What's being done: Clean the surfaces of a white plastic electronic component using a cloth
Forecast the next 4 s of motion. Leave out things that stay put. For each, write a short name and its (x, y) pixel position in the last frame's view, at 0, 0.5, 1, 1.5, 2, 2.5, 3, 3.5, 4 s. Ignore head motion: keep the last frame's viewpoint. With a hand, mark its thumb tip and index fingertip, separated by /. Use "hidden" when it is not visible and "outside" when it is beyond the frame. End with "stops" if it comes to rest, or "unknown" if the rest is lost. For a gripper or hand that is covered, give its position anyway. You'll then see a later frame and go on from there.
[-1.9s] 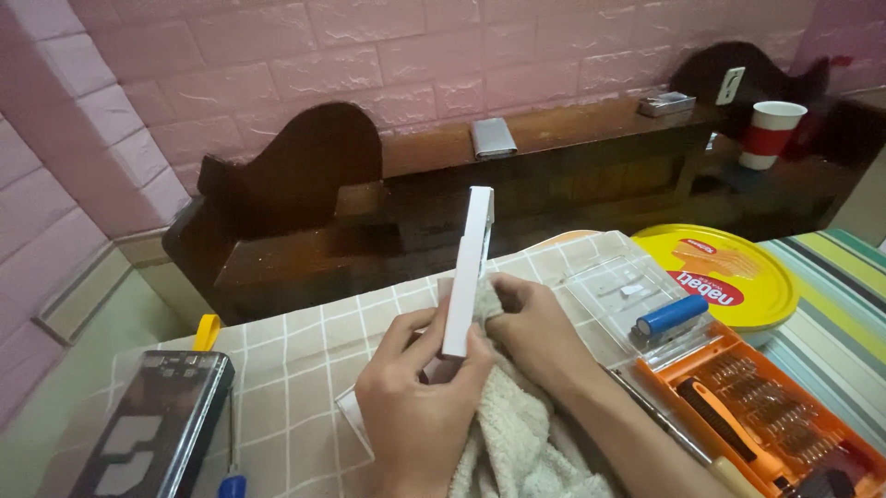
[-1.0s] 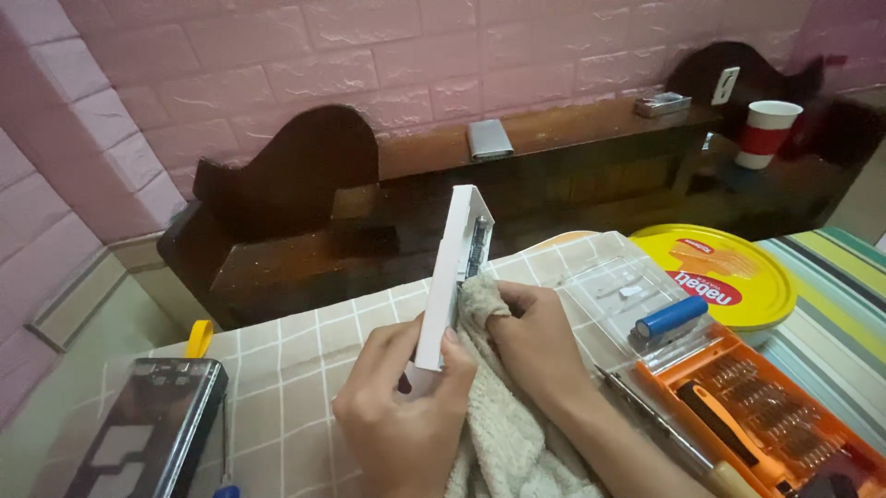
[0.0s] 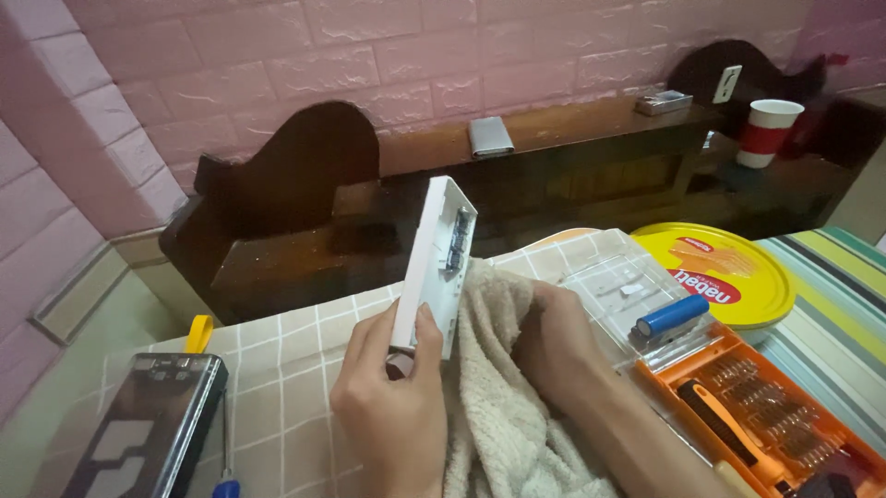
white plastic power bank casing: (436, 267) (455, 264) (485, 277) (460, 273) (458, 266) (459, 253) (464, 241) (473, 253) (481, 254)
beige terry cloth: (498, 394) (504, 405) (518, 419) (505, 408) (498, 410) (509, 411) (507, 411) (512, 423) (510, 421)
left hand: (418, 315)/(413, 302) (439, 320)/(433, 298) (476, 324)/(462, 296) (444, 332)/(441, 304) (443, 333)/(440, 318) (447, 318)/(451, 296) (447, 314)/(443, 285) (482, 324)/(466, 285) (459, 325)/(457, 289)
right hand: (501, 301)/(464, 297) (472, 281)/(473, 296) (487, 280)/(472, 305) (474, 305)/(469, 314) (465, 303)/(464, 316) (468, 317)/(445, 297) (465, 288)/(451, 303) (473, 289)/(456, 298) (472, 317)/(450, 307)

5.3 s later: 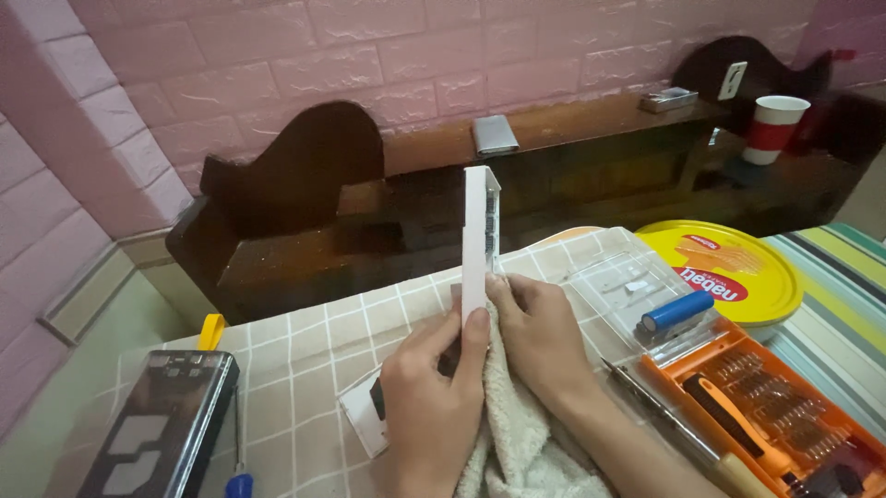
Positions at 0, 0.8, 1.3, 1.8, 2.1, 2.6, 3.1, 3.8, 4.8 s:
white plastic power bank casing: (480, 249) (500, 251) (465, 240) (450, 241) (482, 242) (468, 239) (452, 239) (398, 234) (426, 238)
beige terry cloth: (515, 415) (514, 412) (506, 405) (506, 403) (512, 413) (511, 409) (511, 397) (501, 386) (511, 400)
left hand: (479, 315)/(487, 326) (468, 318)/(466, 283) (438, 311)/(440, 285) (443, 302)/(453, 298) (475, 314)/(467, 291) (462, 306)/(474, 305) (428, 306)/(430, 287) (406, 311)/(394, 282) (445, 316)/(439, 291)
right hand: (488, 276)/(488, 317) (475, 308)/(458, 302) (475, 287)/(459, 302) (472, 291)/(454, 296) (473, 302)/(470, 312) (482, 288)/(483, 310) (502, 270)/(499, 304) (521, 256)/(489, 283) (475, 310)/(466, 312)

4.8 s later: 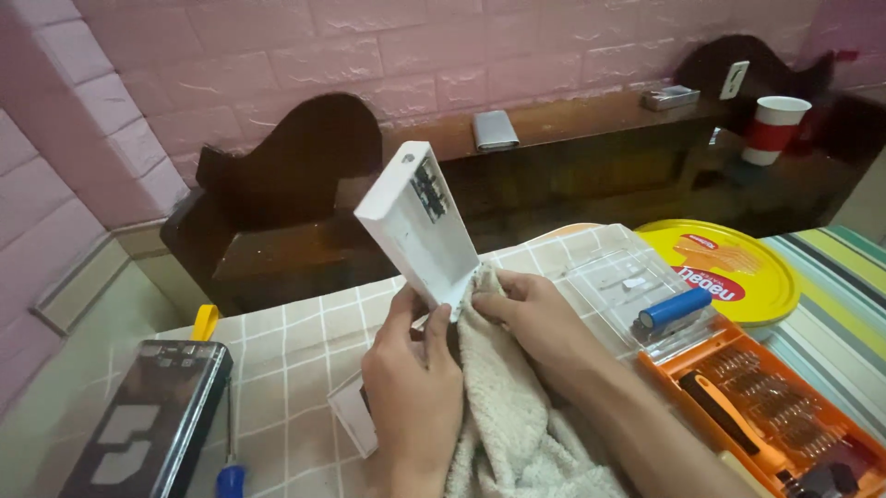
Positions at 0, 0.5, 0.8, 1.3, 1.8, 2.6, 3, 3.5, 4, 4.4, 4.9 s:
white plastic power bank casing: (421, 231) (425, 228) (509, 238) (413, 234) (498, 228) (443, 232) (417, 235) (376, 231) (459, 231) (431, 228) (485, 241)
beige terry cloth: (504, 396) (503, 396) (510, 402) (502, 397) (514, 408) (502, 398) (499, 399) (500, 386) (509, 400) (505, 401) (515, 411)
left hand: (438, 311)/(433, 285) (438, 311)/(429, 284) (448, 306)/(458, 275) (426, 314)/(424, 290) (482, 313)/(464, 272) (442, 316)/(441, 293) (418, 313)/(412, 289) (408, 303)/(401, 290) (463, 320)/(459, 295) (459, 313)/(450, 293) (468, 329)/(473, 303)
right hand: (469, 305)/(460, 307) (458, 292)/(447, 308) (463, 284)/(459, 307) (463, 293)/(447, 298) (480, 281)/(460, 304) (478, 283)/(470, 318) (484, 288)/(468, 307) (492, 256)/(481, 318) (473, 276)/(468, 308) (474, 284)/(458, 308) (483, 270)/(483, 316)

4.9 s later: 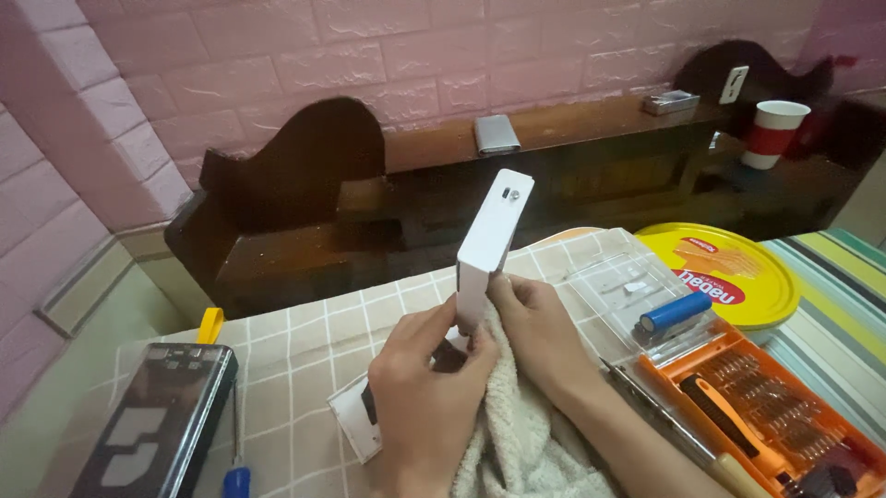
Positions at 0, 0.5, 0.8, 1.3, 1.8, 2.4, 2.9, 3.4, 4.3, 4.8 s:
white plastic power bank casing: (490, 245) (424, 240) (494, 262) (473, 235) (413, 233) (395, 229) (426, 241) (526, 290) (436, 261) (463, 273)
beige terry cloth: (519, 412) (509, 403) (512, 411) (513, 408) (507, 395) (505, 381) (508, 395) (524, 416) (514, 396) (511, 400)
left hand: (473, 331)/(478, 306) (443, 316)/(435, 299) (466, 310)/(456, 284) (464, 318)/(454, 294) (435, 309)/(424, 296) (435, 303)/(417, 292) (457, 309)/(452, 311) (470, 332)/(474, 290) (466, 328)/(463, 335) (449, 319)/(449, 329)
right hand: (487, 274)/(487, 319) (456, 322)/(447, 310) (469, 312)/(455, 314) (477, 282)/(488, 328) (480, 295)/(465, 289) (514, 242)/(479, 271) (477, 294)/(461, 277) (492, 299)/(480, 307) (482, 286)/(485, 309) (477, 295)/(458, 294)

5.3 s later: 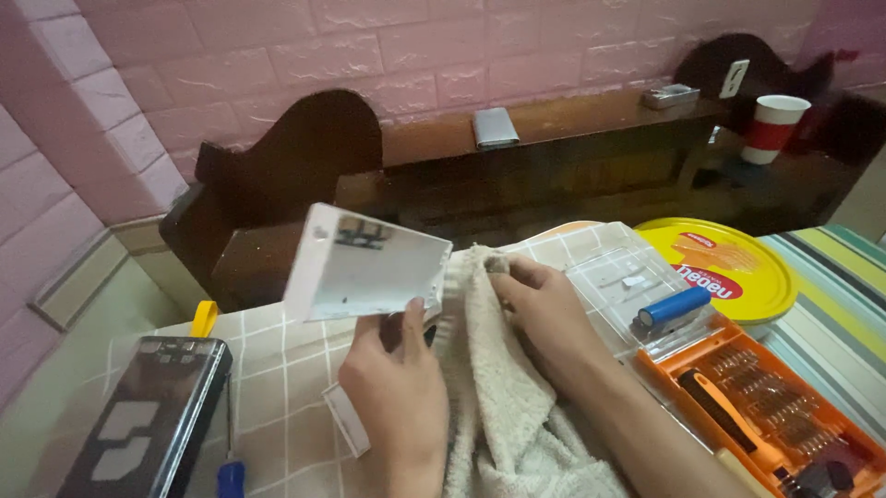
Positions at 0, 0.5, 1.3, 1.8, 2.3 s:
white plastic power bank casing: (367, 264) (436, 286) (436, 253) (367, 249) (417, 252)
left hand: (414, 304)/(408, 307) (416, 307)/(413, 273) (436, 310)/(445, 313) (400, 295)/(400, 301) (454, 305)/(434, 306)
right hand: (489, 284)/(477, 284) (498, 302)/(476, 267) (479, 287)/(467, 271) (497, 249)/(500, 310) (461, 288)/(452, 294)

